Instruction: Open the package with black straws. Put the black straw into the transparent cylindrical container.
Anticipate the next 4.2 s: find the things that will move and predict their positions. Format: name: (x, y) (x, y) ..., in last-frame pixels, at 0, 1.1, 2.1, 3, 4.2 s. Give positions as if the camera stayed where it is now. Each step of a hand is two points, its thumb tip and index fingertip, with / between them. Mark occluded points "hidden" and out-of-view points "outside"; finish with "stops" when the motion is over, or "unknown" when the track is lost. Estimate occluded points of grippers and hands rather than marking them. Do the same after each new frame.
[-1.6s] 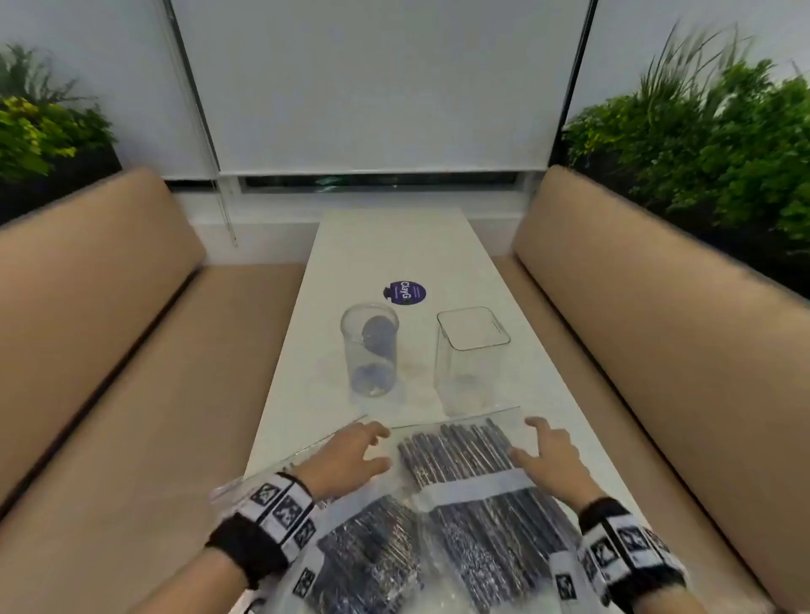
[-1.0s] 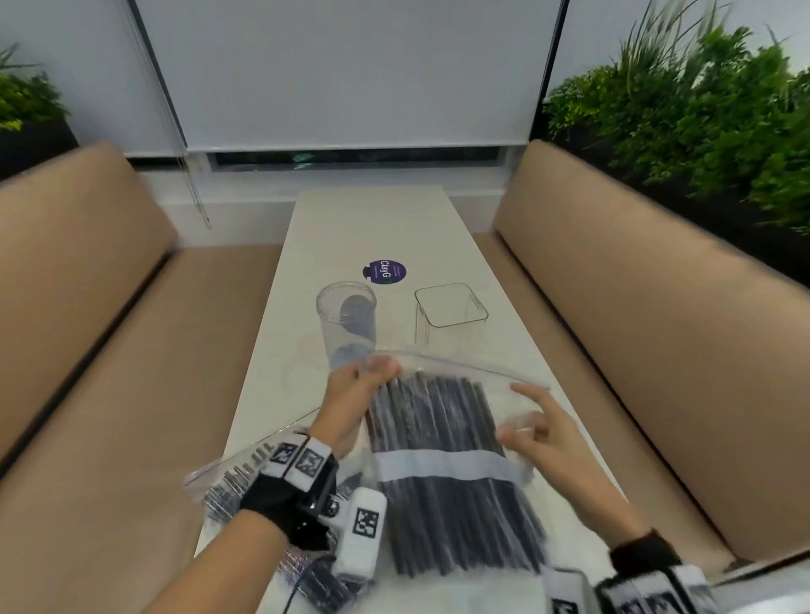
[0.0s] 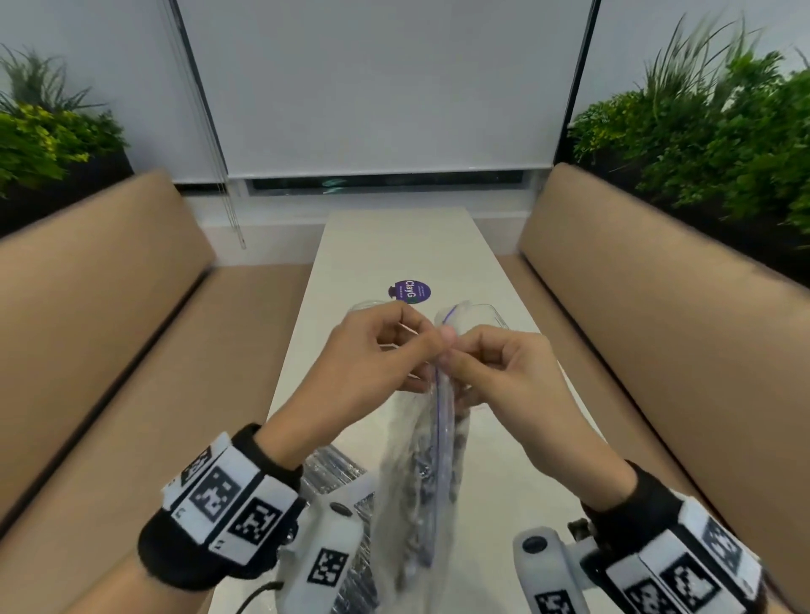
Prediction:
clear zip bag of thick black straws: (421, 481) (440, 471) (431, 411) (473, 467) (512, 443)
left hand: (450, 332)/(438, 348) (440, 337)/(438, 340) (364, 371)/(409, 335) (413, 480)/(410, 365) (534, 453)/(477, 391)
right hand: (441, 356)/(439, 375) (500, 344)/(490, 355) (528, 385)/(524, 378) (566, 432)/(543, 462) (566, 402)/(565, 382)

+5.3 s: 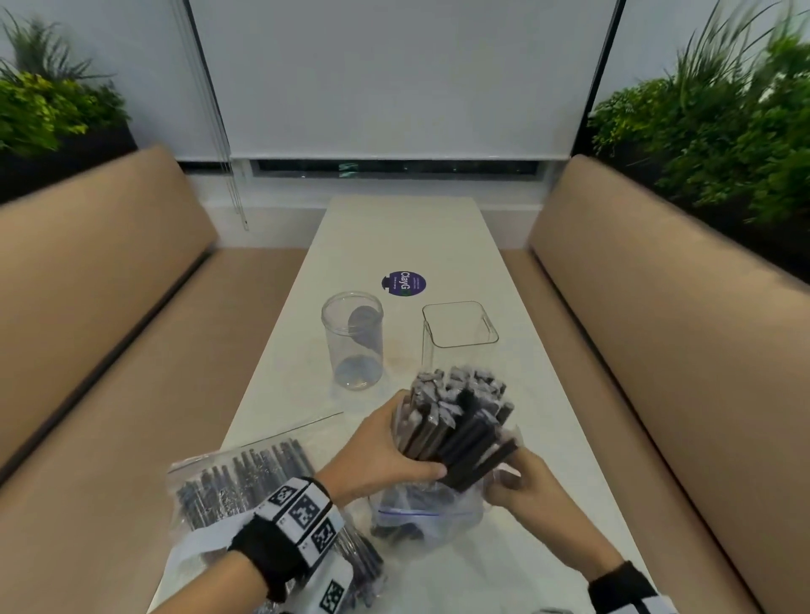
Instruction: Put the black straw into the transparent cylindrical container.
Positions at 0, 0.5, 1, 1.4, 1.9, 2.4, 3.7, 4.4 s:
clear zip bag of thick black straws: (433, 487) (429, 479) (418, 447) (396, 441) (395, 434) (400, 433) (406, 429) (389, 421)
bunch of thick black straws: hidden (479, 415) (508, 305) (550, 157) (466, 322) (467, 315) hidden hidden
bunch of thick black straws: hidden hidden hidden hidden hidden hidden (459, 331) (464, 289)
left hand: (450, 467)/(440, 398) (431, 448)/(397, 385) (411, 402)/(391, 357) (389, 392)/(368, 351) (388, 391)/(366, 352) (394, 384)/(369, 344) (393, 404)/(373, 346) (378, 400)/(358, 350)
right hand: (482, 490)/(461, 438) (457, 407)/(463, 413) (507, 259)/(491, 268) (552, 110)/(567, 99) (474, 270)/(493, 272) (400, 363)/(415, 336) (438, 313)/(430, 320) (450, 253)/(465, 243)

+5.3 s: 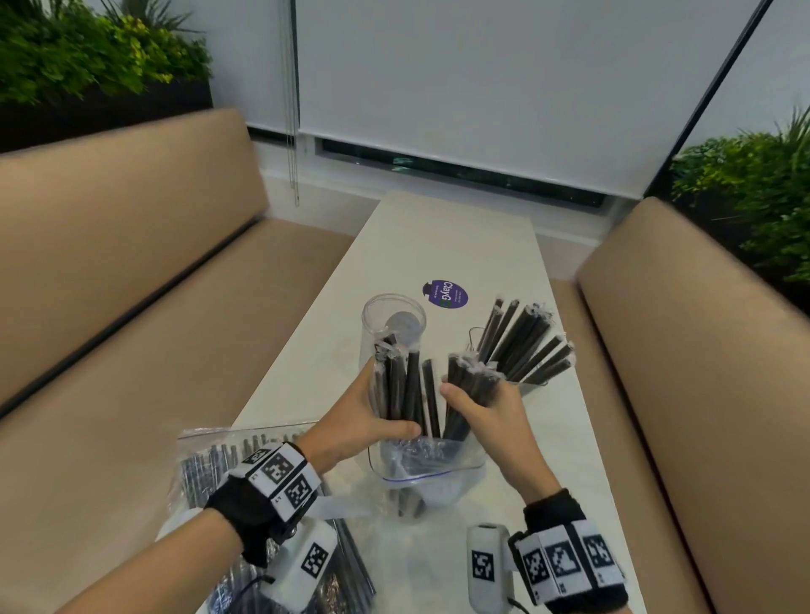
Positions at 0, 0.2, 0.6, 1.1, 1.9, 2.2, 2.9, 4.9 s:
clear zip bag of thick black straws: (424, 466) (430, 459) (424, 461) (426, 459) (424, 469) (438, 461) (434, 447) (491, 538)
bunch of thick black straws: (466, 399) (484, 389) (545, 322) (531, 336) (517, 346) hidden hidden hidden
bunch of thick black straws: hidden hidden hidden hidden (447, 404) (513, 362) (526, 331) hidden
left hand: (418, 430)/(410, 370) (425, 428)/(410, 364) (412, 458)/(402, 357) (410, 452)/(402, 360) (420, 456)/(417, 370) (424, 448)/(421, 368) (421, 446)/(412, 363) unknown
right hand: (442, 385)/(446, 373) (465, 366)/(463, 369) (568, 257)/(560, 269) (524, 299)/(544, 292) (424, 397)/(432, 377) (515, 307)/(509, 315) (516, 299)/(529, 295) unknown

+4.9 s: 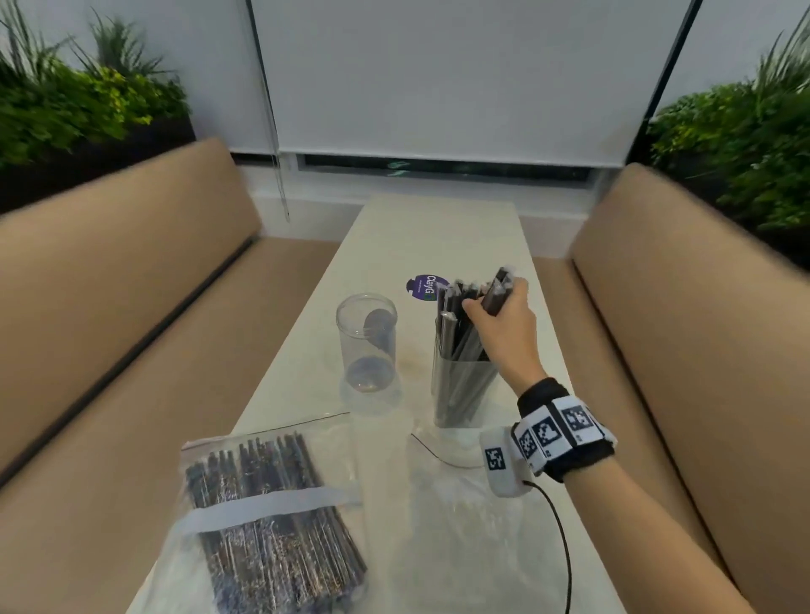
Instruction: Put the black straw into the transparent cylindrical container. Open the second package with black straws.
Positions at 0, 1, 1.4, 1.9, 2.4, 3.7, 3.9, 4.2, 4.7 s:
clear zip bag of thin black straws: (268, 519) (268, 519) (268, 519) (268, 519) (268, 519) (139, 440) (147, 471) (122, 496) (146, 483)

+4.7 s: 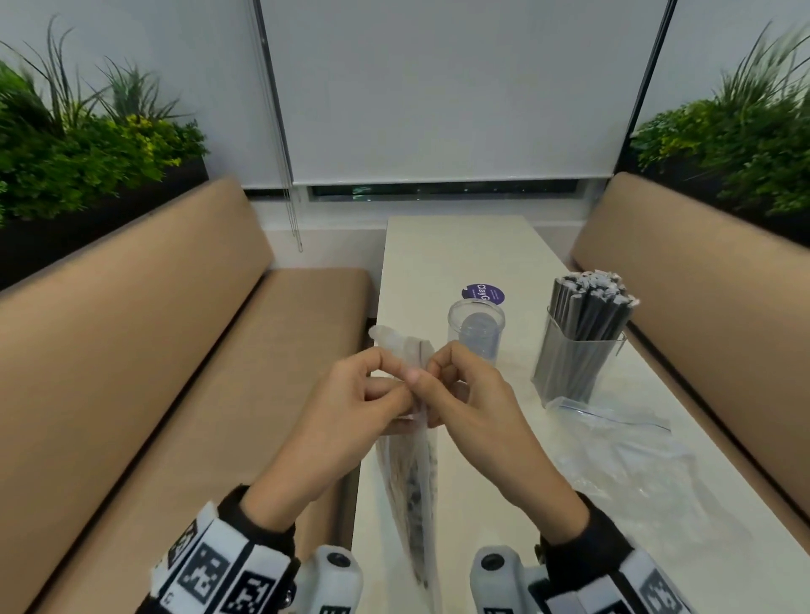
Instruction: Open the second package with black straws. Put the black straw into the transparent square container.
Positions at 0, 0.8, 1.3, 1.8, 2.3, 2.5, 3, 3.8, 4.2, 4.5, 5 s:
clear zip bag of thin black straws: (409, 475) (414, 439) (420, 445) (435, 481) (442, 492) (454, 493) (437, 482) (436, 458) (453, 488) (453, 482) (437, 412)
bunch of thin black straws: hidden hidden hidden hidden hidden hidden hidden hidden (487, 414) (482, 398) (501, 296)
left hand: (413, 383)/(417, 387) (392, 376)/(396, 362) (345, 427)/(381, 337) (390, 502)/(392, 370) (425, 467)/(428, 419) (422, 440)/(428, 414) (410, 501)/(392, 422) (444, 424)/(404, 394) (448, 489)/(411, 403) (465, 473)/(432, 399) (452, 398)/(424, 330)
right hand: (408, 369)/(425, 387) (456, 377)/(448, 342) (515, 414)/(499, 407) (480, 421)/(465, 419) (481, 424)/(464, 430) (490, 409)/(480, 410) (488, 444)/(479, 462) (498, 429)/(478, 391) (457, 451)/(458, 419) (458, 414)/(459, 405) (485, 292)/(479, 293)

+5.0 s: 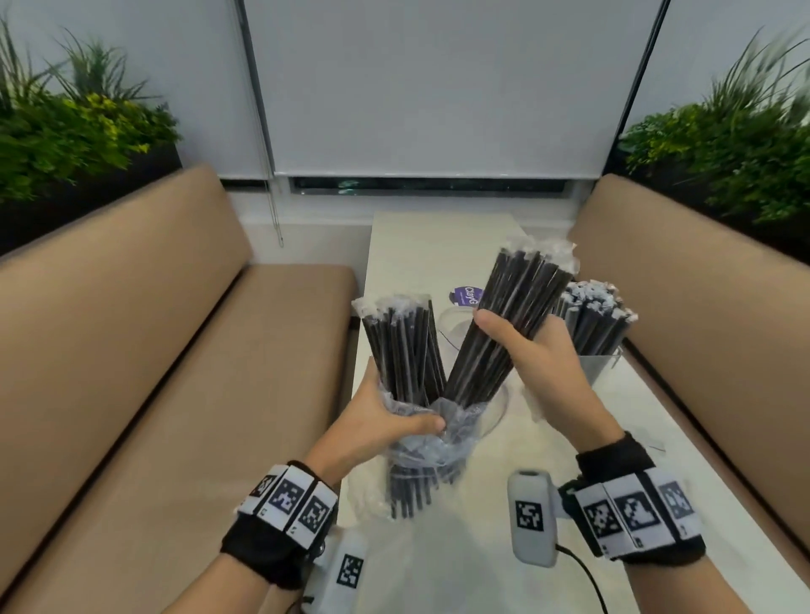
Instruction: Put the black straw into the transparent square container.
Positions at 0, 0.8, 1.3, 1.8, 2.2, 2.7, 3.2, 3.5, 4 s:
clear zip bag of thin black straws: (424, 433) (400, 405) (404, 410) (400, 409) (398, 407) (402, 412) (424, 446) (431, 442) (441, 411)
bunch of thin black straws: (506, 329) (500, 210) (467, 305) stops
bunch of thin black straws: hidden hidden hidden hidden hidden hidden (450, 376) (484, 343) (492, 347)
left hand: (442, 424)/(412, 348) (412, 401)/(378, 347) (412, 403)/(373, 351) (411, 399)/(366, 353) (409, 394)/(366, 349) (415, 400)/(375, 342) (428, 442)/(413, 385) (445, 438)/(417, 380) (440, 415)/(440, 365)
right hand: (481, 310)/(474, 310) (493, 204)/(494, 208) (462, 290)/(491, 277) (461, 261)/(454, 258) (437, 325)/(442, 304) (461, 274)/(459, 253) (420, 370)/(426, 370) (461, 312)/(464, 326) (474, 320)/(472, 322)

